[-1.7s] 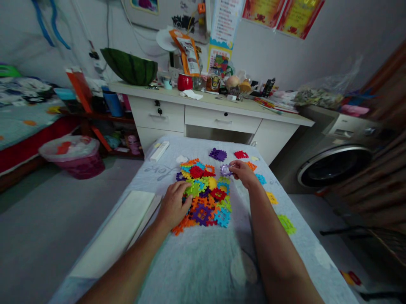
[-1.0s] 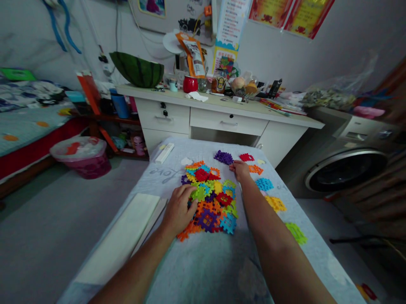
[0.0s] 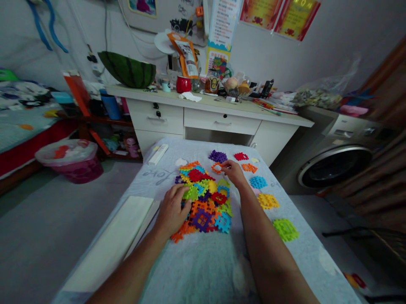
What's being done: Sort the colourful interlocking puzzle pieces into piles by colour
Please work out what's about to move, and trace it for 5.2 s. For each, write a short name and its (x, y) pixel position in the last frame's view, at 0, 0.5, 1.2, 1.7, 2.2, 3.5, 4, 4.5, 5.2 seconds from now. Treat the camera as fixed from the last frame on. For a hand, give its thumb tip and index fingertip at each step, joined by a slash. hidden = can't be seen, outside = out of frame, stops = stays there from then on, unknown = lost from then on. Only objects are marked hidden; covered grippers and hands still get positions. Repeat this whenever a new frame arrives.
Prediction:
orange puzzle piece: (217, 169) (245, 165) (250, 167) (250, 167) (250, 167) (250, 167) hidden hidden hidden
lime green puzzle piece: (223, 183) (223, 183) (223, 183) (225, 183) (225, 185) (226, 180) (241, 181) (290, 217) (290, 224)
right hand: (223, 169)/(222, 167) (248, 167)/(245, 163) (231, 177)/(231, 176) (229, 185)/(224, 183) (228, 186)/(224, 184) (228, 186)/(225, 177) (240, 188)/(237, 176) (281, 215)/(283, 208) (261, 218)/(259, 208)

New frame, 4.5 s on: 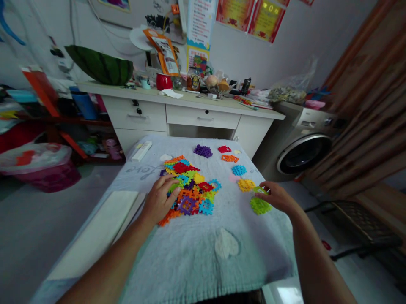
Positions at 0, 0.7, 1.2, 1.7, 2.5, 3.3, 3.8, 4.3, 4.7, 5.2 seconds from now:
lime green puzzle piece: (261, 192) (260, 197) (260, 202) (260, 202) (260, 202) hidden hidden hidden hidden hidden
blue puzzle piece: (215, 184) (215, 184) (216, 188) (241, 168) stops
lime green puzzle piece: (210, 195) (210, 195) (210, 195) (210, 195) (212, 192) (249, 198) (247, 202) stops
red puzzle piece: (206, 187) (206, 187) (206, 187) (206, 187) (206, 187) (206, 187) (206, 187) (206, 187) (207, 185) (214, 179)
right hand: (256, 193)/(258, 188) (239, 198)/(238, 190) (222, 190)/(214, 185) (243, 169)/(242, 166) (214, 196)/(214, 188) (251, 198)/(247, 193) (252, 202)/(247, 196) (227, 194)/(224, 188) (210, 188)/(206, 186) (219, 181)/(218, 179)

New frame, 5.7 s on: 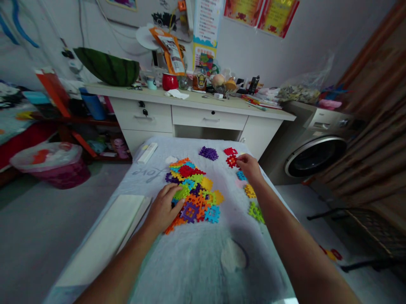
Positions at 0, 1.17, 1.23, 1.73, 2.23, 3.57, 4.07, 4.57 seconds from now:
red puzzle piece: (232, 161) hidden hidden (232, 151) (232, 151) hidden hidden hidden
red puzzle piece: (187, 171) (187, 171) (187, 171) (186, 170) (186, 169) (235, 152) stops

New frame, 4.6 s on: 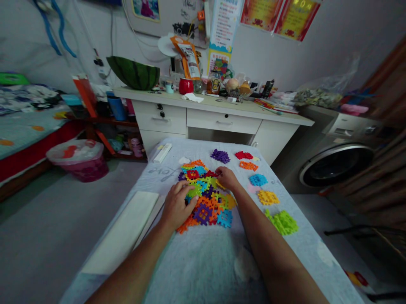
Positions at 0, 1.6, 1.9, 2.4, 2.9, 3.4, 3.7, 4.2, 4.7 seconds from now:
red puzzle piece: (212, 175) (249, 156) (249, 156) (249, 156) hidden hidden hidden hidden hidden
yellow puzzle piece: (230, 202) (230, 202) (230, 202) (230, 200) (237, 192) (233, 193) (240, 190) (266, 196) (265, 197)
left hand: (196, 196)/(196, 190) (208, 231)/(207, 193) (206, 226)/(209, 196) (203, 206)/(202, 187) (197, 200)/(193, 187) (199, 200)/(195, 188) (198, 197)/(196, 186) (197, 198)/(194, 188) (198, 203)/(193, 188)
right hand: (221, 177)/(215, 174) (249, 156)/(249, 154) (231, 178)/(228, 175) (233, 208)/(227, 195) (233, 197)/(234, 187) (233, 199)/(233, 190) (241, 196)/(240, 187) (273, 202)/(264, 189) (270, 209)/(263, 205)

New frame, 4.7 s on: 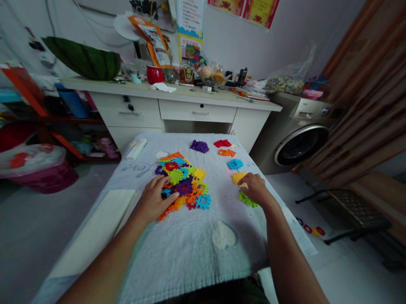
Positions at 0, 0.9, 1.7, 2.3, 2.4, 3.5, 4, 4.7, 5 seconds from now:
yellow puzzle piece: (199, 174) (199, 174) (213, 172) (244, 177) stops
heap of mixed puzzle pieces: (183, 182) (183, 182) (183, 182) (183, 182) (183, 182) (180, 184) (179, 187) (179, 190) (178, 192)
right hand: (243, 187)/(238, 184) (241, 197)/(238, 195) (219, 170)/(217, 167) (250, 177)/(250, 176) (246, 172)/(246, 171) (199, 184)/(198, 182) stops

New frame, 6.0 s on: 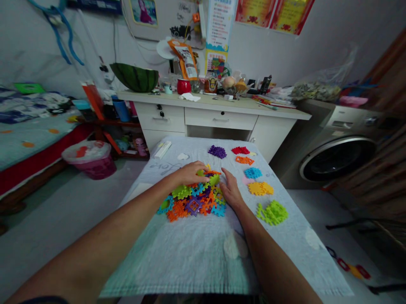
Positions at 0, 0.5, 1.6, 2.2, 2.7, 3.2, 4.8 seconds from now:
heap of mixed puzzle pieces: (194, 196) (198, 191) (201, 188) stops
orange puzzle piece: (212, 173) (214, 175) (243, 156) (240, 158) stops
orange puzzle piece: hidden hidden (196, 171) (196, 171) (198, 171) (211, 165) (249, 161)
left hand: (207, 180)/(210, 173) (191, 219)/(189, 190) (202, 215)/(198, 181) (204, 202)/(199, 175) (195, 187)/(192, 174) (192, 184)/(190, 178) (191, 184)/(190, 179)
right hand: (221, 184)/(221, 170) (219, 184)/(217, 179) (250, 159)/(248, 158) (245, 159)/(242, 160) (205, 176)/(202, 164) (211, 168)/(213, 161) (253, 163)/(253, 158)

